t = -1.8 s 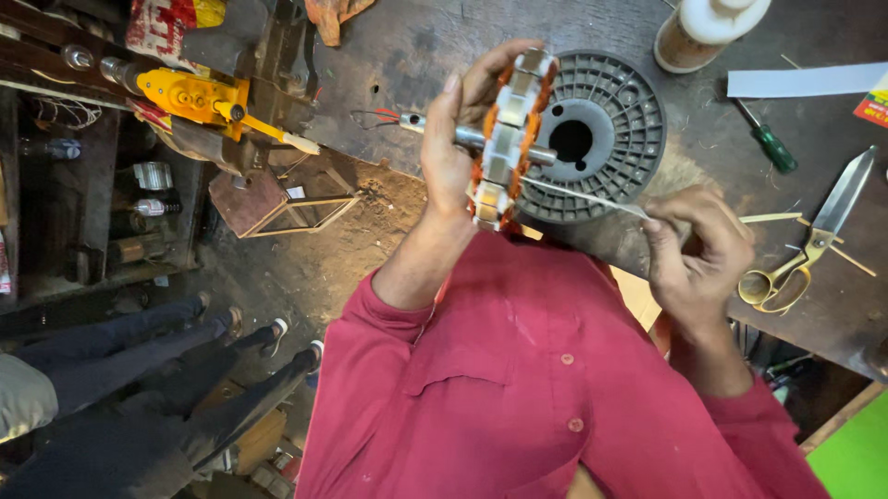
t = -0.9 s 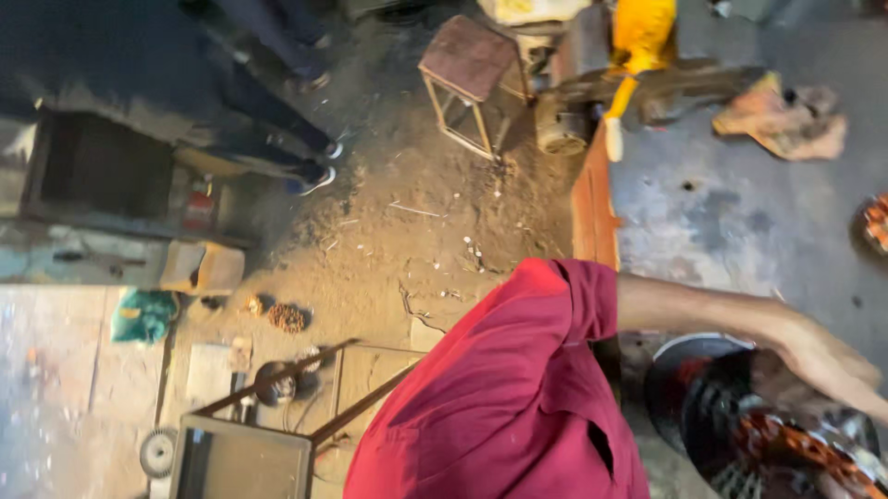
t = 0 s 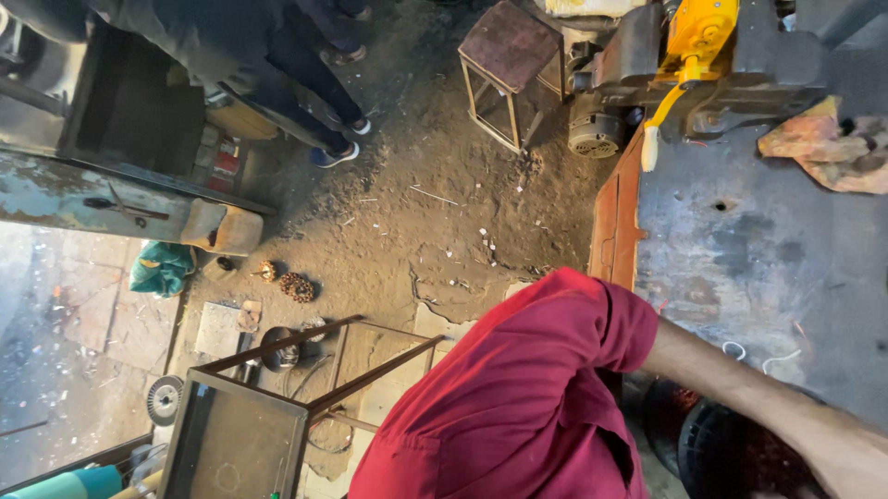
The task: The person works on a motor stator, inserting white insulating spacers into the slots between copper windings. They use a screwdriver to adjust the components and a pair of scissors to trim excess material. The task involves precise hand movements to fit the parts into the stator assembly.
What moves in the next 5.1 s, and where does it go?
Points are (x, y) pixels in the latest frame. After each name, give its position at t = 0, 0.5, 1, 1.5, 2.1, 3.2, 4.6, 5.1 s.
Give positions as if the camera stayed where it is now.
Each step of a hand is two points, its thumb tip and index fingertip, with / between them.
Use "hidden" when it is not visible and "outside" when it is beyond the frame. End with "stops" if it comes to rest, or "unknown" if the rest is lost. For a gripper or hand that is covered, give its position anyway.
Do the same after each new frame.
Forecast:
copper-wound motor stator: (770, 469) outside outside outside outside outside outside outside
left hand: outside outside outside outside outside outside outside (887, 484)/outside
right hand: (800, 388)/(796, 386) (841, 475)/(842, 475) (836, 462)/(839, 459) outside outside outside outside (882, 497)/outside

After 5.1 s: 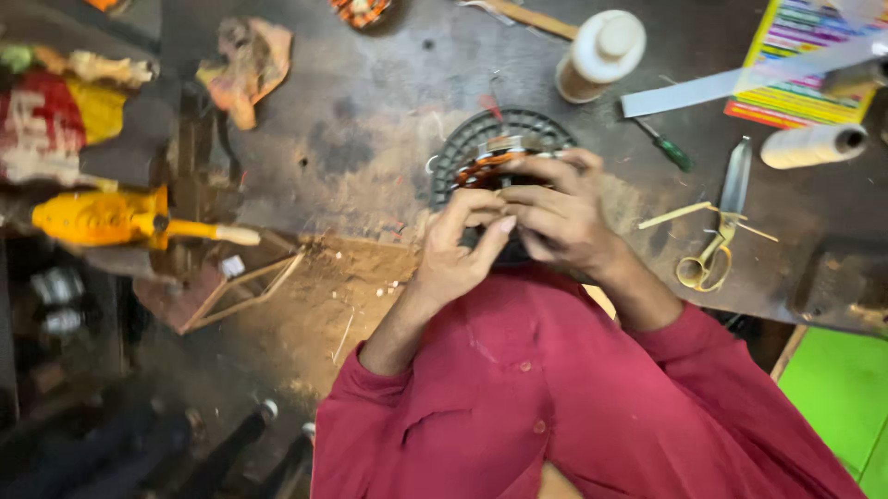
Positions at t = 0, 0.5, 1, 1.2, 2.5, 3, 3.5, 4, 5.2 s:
copper-wound motor stator: (502, 166) (500, 173) (486, 162) (477, 163) (466, 169) (472, 136) (512, 152) (517, 169) (518, 150)
brass-handled scissors: (726, 226) (726, 226) (701, 250) (684, 260) (599, 208) (670, 213) (639, 253) (560, 251) (551, 182)
piece of white binding string: (505, 202) (461, 197) (473, 189) (463, 190) hidden (346, 100) stops
left hand: (502, 224)/(492, 207) (489, 174)/(477, 179) (482, 181)/(476, 172) (472, 179)/(467, 170) (403, 184)/(383, 145) (478, 177)/(473, 171) (525, 172)/(516, 139) (550, 140)/(562, 128) (534, 139)/(549, 119)
right hand: (521, 216)/(517, 212) (666, 233)/(677, 222) (703, 269)/(692, 283) (726, 291)/(668, 294) (666, 232)/(596, 241) (722, 268)/(653, 260) (694, 304)/(618, 286) (636, 312)/(561, 300) (575, 248)/(535, 209)

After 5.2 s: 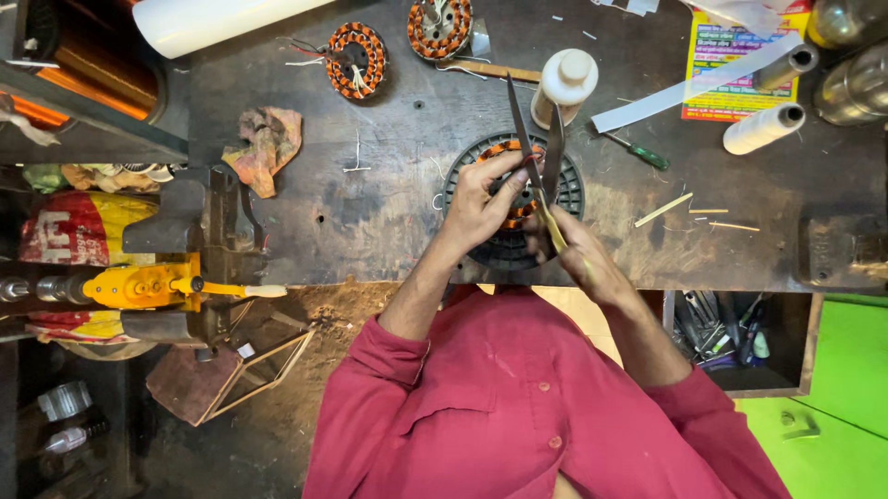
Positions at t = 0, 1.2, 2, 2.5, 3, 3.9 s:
copper-wound motor stator: (511, 183) (517, 199) (519, 196) (521, 197) (520, 205) (518, 205)
brass-handled scissors: (544, 208) (565, 219) (578, 209) (580, 224) (577, 201) (565, 233)
left hand: (523, 173)/(532, 156) (525, 176)/(518, 167) (524, 185)/(516, 170) (533, 196)/(539, 185) (534, 193)/(538, 183) (524, 199)/(524, 186)
right hand: (575, 257)/(535, 236) (549, 260)/(569, 236) (569, 249)/(588, 228) (580, 274)/(604, 245) (570, 238)/(600, 232) (544, 270)/(570, 251)

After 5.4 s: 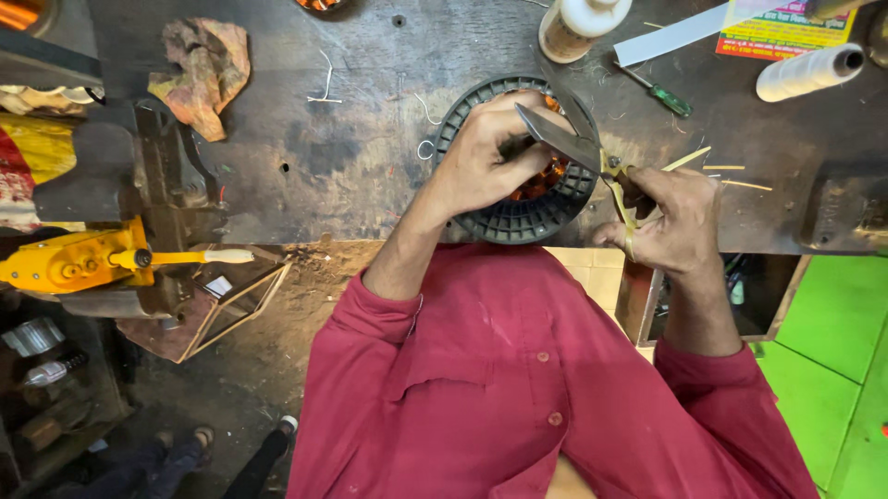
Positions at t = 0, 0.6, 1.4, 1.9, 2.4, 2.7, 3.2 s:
brass-handled scissors: (605, 164) (605, 146) (597, 173) (588, 154) (583, 141) (699, 159) (691, 175)
left hand: (545, 153)/(566, 135) (558, 142)/(564, 126) (542, 129)/(547, 113) (547, 134)/(551, 116) (550, 131)/(547, 108) (538, 141)/(539, 91) (456, 172)/(447, 109)
right hand: (582, 239)/(622, 179) (592, 173)/(629, 167) (561, 235)/(607, 191) (550, 207)/(607, 181) (564, 194)/(598, 163) (678, 175)/(675, 185) (669, 227)/(690, 209)

